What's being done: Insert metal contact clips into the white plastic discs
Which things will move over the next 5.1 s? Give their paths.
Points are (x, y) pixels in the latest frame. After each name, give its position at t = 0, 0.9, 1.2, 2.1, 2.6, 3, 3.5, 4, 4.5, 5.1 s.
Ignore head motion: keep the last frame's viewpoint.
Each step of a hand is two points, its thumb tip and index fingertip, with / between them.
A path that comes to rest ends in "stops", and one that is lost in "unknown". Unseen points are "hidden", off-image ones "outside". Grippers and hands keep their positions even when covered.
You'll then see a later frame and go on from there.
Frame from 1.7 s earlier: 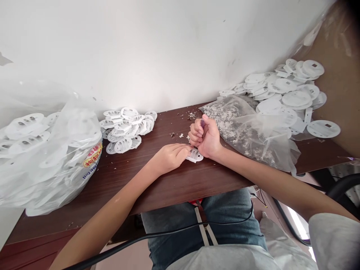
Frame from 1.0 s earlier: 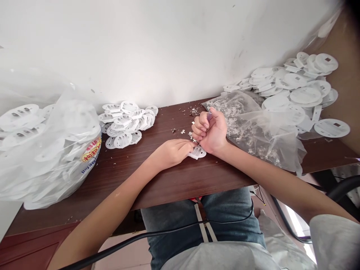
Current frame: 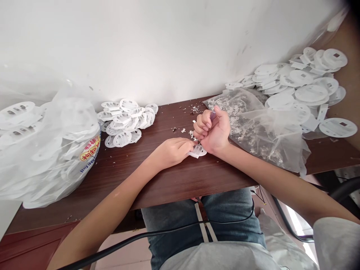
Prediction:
purple-handled screwdriver: (210, 123) (211, 123) (209, 125) (209, 122) (210, 122) (210, 125) (211, 123) (210, 124) (210, 124) (216, 113)
left hand: (192, 151)/(194, 151) (192, 150)/(194, 152) (191, 150)/(195, 152) (191, 150)/(192, 152) (191, 150)/(192, 152) (191, 149)/(192, 152) (192, 150)/(191, 152) (191, 149)/(193, 151) (190, 149)/(191, 152) (193, 148)/(202, 141)
right hand: (216, 98)/(214, 124) (220, 97)/(215, 124) (216, 100)/(213, 126) (218, 96)/(215, 123) (220, 99)/(215, 126) (220, 100)/(214, 128) (224, 98)/(215, 127) (223, 99)/(213, 127) (221, 101)/(213, 130) (238, 85)/(220, 118)

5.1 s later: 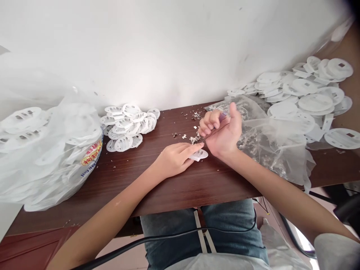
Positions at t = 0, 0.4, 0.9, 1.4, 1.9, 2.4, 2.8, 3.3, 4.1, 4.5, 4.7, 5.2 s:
white plastic disc: (197, 154) (173, 129) (173, 130) (173, 130) (174, 132) (178, 137) (175, 133) (162, 129) (132, 111) hidden hidden hidden
purple-handled screwdriver: (218, 122) (199, 121) (188, 135) (188, 135) (186, 136) (185, 138) (185, 135) (182, 136) (181, 137) (181, 137) (179, 138) (178, 141)
left hand: (194, 156)/(203, 149) (178, 132)/(179, 128) (178, 133)/(179, 130) (178, 133)/(178, 131) (180, 135)/(180, 135) (182, 139)/(184, 138) (181, 135)/(182, 135) (170, 126)/(167, 125) (143, 122)/(148, 112) (143, 113)/(134, 108) (182, 109)/(176, 102) (226, 95)/(234, 86)
right hand: (241, 96)/(222, 127) (197, 115)/(199, 125) (186, 136)/(189, 138) (186, 136)/(189, 139) (186, 139)/(189, 140) (188, 140)/(188, 141) (185, 138)/(188, 139) (184, 136)/(186, 137) (183, 139)/(187, 141) (181, 139)/(186, 141) stops

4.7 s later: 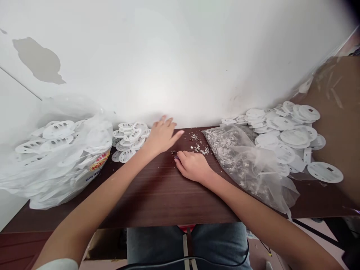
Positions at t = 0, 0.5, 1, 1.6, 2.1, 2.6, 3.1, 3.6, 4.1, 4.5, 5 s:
white plastic disc: hidden (228, 118) (216, 113) (175, 153) (177, 156) (178, 149) (179, 147) (177, 158) stops
purple-handled screwdriver: (177, 156) (176, 158) (188, 151) (201, 143) (196, 145) (191, 151) (200, 142) (190, 151) stops
left hand: (182, 132)/(178, 125) (220, 123)/(228, 116) (215, 115)/(216, 116) (177, 144)/(177, 142) (175, 147)/(176, 146) (171, 146)/(169, 142) (173, 148)/(175, 139) (171, 147)/(179, 145) stops
right hand: (177, 159)/(180, 160) (177, 159)/(181, 158) (201, 143)/(198, 144) (198, 142)/(197, 145) (185, 147)/(185, 145) (182, 151)/(181, 148) (187, 141)/(188, 140) (180, 153)/(178, 150) (180, 154)/(178, 152) (181, 155)/(178, 153) (178, 153)/(178, 151)

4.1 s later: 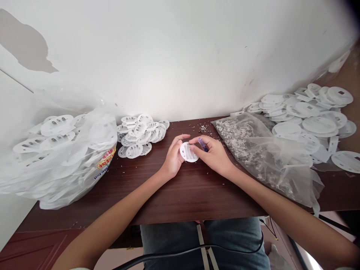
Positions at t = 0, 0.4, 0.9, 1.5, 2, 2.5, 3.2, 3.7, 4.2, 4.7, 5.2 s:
white plastic disc: (190, 152) (189, 153) (187, 154) (187, 155) (187, 142) (185, 144) (185, 143) (183, 142) (182, 142) (192, 140) (204, 153)
purple-handled screwdriver: (202, 145) (201, 147) (201, 144) (200, 144) (206, 144) (204, 148) (205, 150) (205, 150) (204, 150) (209, 150) (236, 132)
left hand: (183, 139)/(189, 137) (183, 140)/(189, 138) (182, 140)/(188, 138) (184, 140)/(192, 140) (190, 143)/(189, 140) (191, 146)/(189, 141) (193, 147)/(190, 147) (192, 147)/(188, 147) (190, 144)/(187, 144) (187, 140)/(194, 133) (200, 152)/(204, 148)
right hand: (192, 147)/(190, 145) (194, 148)/(190, 146) (191, 146)/(189, 143) (190, 147)/(192, 148) (195, 139)/(197, 143) (192, 143)/(194, 146) (192, 144)/(192, 147) (192, 144)/(193, 148) (193, 145)/(193, 148) (198, 139)/(199, 142) (247, 108)/(242, 131)

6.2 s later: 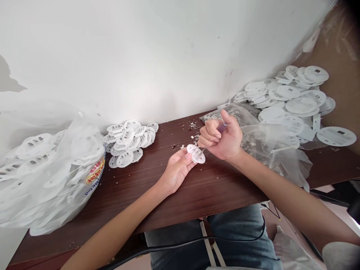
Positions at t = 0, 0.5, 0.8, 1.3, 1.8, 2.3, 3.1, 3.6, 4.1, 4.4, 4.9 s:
white plastic disc: (196, 154) (191, 150) (187, 150) (188, 151) (180, 143) (192, 151) (195, 154) (195, 154) (195, 154) (196, 154) (166, 134)
purple-handled screwdriver: (218, 130) (216, 134) (199, 145) (199, 143) (219, 132) (225, 128) (221, 129) (220, 129) (217, 132) (221, 130) (218, 126)
left hand: (191, 153)/(196, 148) (186, 153)/(190, 142) (183, 152)/(188, 141) (180, 151)/(189, 145) (178, 146)/(179, 134) (187, 153)/(192, 142) (191, 158)/(196, 145) (191, 157)/(196, 144) (192, 155)/(198, 149) (191, 154)/(198, 148) (162, 137)/(166, 131)
right hand: (225, 103)/(222, 133) (194, 139)/(200, 142) (189, 153)/(184, 152) (188, 149)/(189, 150) (198, 128)/(215, 140) (244, 98)/(224, 130) (231, 105)/(225, 133) (230, 107)/(226, 134) (230, 106)/(223, 137) (229, 109)/(224, 136) (221, 102)/(219, 124)

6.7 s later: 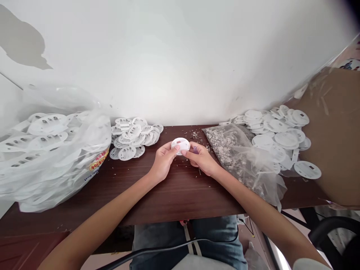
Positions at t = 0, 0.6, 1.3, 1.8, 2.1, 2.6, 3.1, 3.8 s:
purple-handled screwdriver: (195, 152) (193, 142) (188, 154) (185, 153) stops
left hand: (180, 146)/(183, 142) (178, 146)/(176, 143) (182, 150)/(180, 147) (182, 152)/(183, 148) (182, 149)/(180, 145) (183, 151)/(183, 144) (186, 154)/(185, 145) (182, 150)/(183, 142)
right hand: (182, 152)/(184, 152) (191, 144)/(187, 138) (186, 153)/(187, 154) (185, 153)/(186, 156) (187, 152)/(187, 154) stops

